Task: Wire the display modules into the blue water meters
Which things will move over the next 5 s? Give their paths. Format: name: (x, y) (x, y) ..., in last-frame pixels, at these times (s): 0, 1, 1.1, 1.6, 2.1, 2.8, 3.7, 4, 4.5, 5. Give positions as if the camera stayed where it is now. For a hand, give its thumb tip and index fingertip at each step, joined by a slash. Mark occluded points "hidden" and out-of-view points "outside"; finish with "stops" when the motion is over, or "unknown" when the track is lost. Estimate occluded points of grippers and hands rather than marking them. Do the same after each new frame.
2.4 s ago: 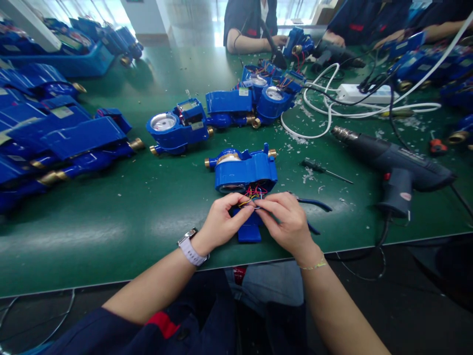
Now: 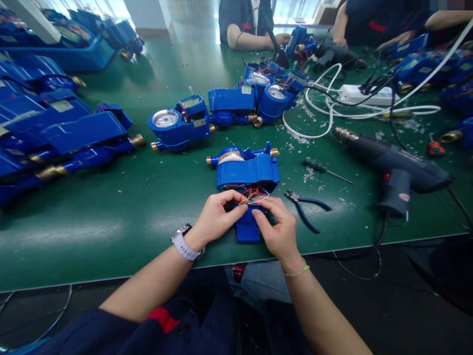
left hand: (249, 206)/(248, 206) (254, 207)/(251, 211) (253, 207)/(251, 211) (256, 205)/(253, 209) (256, 203)/(252, 206) (257, 213)/(256, 204) (253, 211)/(252, 209) stops
right hand: (255, 210)/(252, 205) (260, 204)/(260, 205) (264, 202)/(264, 204) (267, 199)/(269, 201) (251, 211)/(256, 203) (255, 204)/(255, 209) (255, 208)/(254, 204) (255, 206)/(253, 206) (257, 205)/(260, 204) (256, 207)/(256, 209)

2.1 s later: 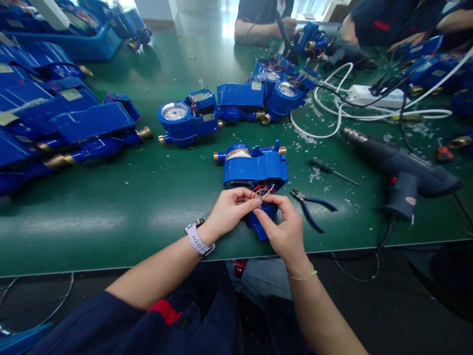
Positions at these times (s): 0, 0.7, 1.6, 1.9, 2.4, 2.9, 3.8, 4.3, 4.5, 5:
left hand: (265, 200)/(260, 203) (264, 211)/(263, 202) (260, 208)/(259, 206) (262, 206)/(259, 207) (262, 205)/(259, 207) (262, 205)/(259, 207) (263, 204)/(259, 207) stops
right hand: (258, 208)/(263, 200) (263, 201)/(262, 206) (262, 205)/(261, 201) (262, 203)/(260, 203) (264, 203)/(267, 201) (263, 204)/(263, 206) (267, 206)/(266, 211) (268, 205)/(268, 207) (267, 202)/(266, 209) (271, 205)/(267, 202)

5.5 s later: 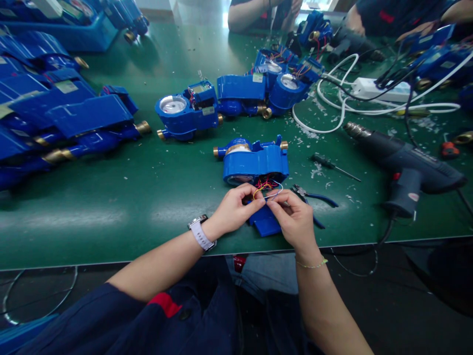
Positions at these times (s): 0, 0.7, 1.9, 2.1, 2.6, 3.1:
right hand: (269, 202)/(269, 205) (291, 191)/(285, 194) (266, 200)/(264, 201) (266, 198)/(263, 202) (273, 196)/(270, 195) (263, 195)/(263, 200)

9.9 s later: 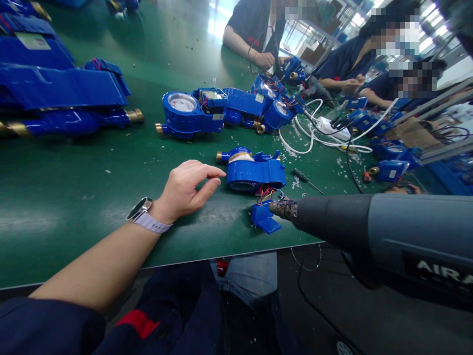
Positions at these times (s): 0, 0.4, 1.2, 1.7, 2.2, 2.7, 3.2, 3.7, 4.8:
blue display module with flip cover and wires: (264, 217) (264, 217) (272, 212) (271, 214) (267, 215) (265, 217) (264, 217) stops
left hand: (218, 179)/(223, 177) (274, 279)/(278, 275) (266, 210)/(261, 201) (266, 203)/(262, 207) (261, 198)/(257, 202) (256, 205)/(250, 202) (259, 208)/(254, 208) (257, 213)/(255, 210) (260, 197)/(251, 199)

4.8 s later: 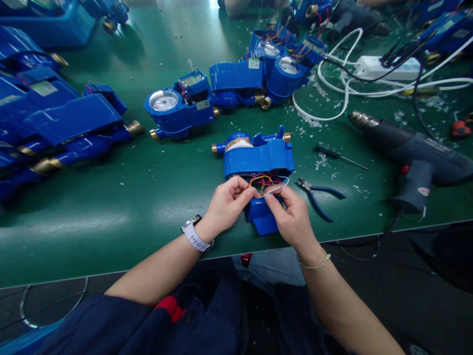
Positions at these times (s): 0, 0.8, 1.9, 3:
left hand: (258, 190)/(251, 194) (262, 190)/(256, 192) (266, 199)/(256, 201) (265, 196)/(258, 201)

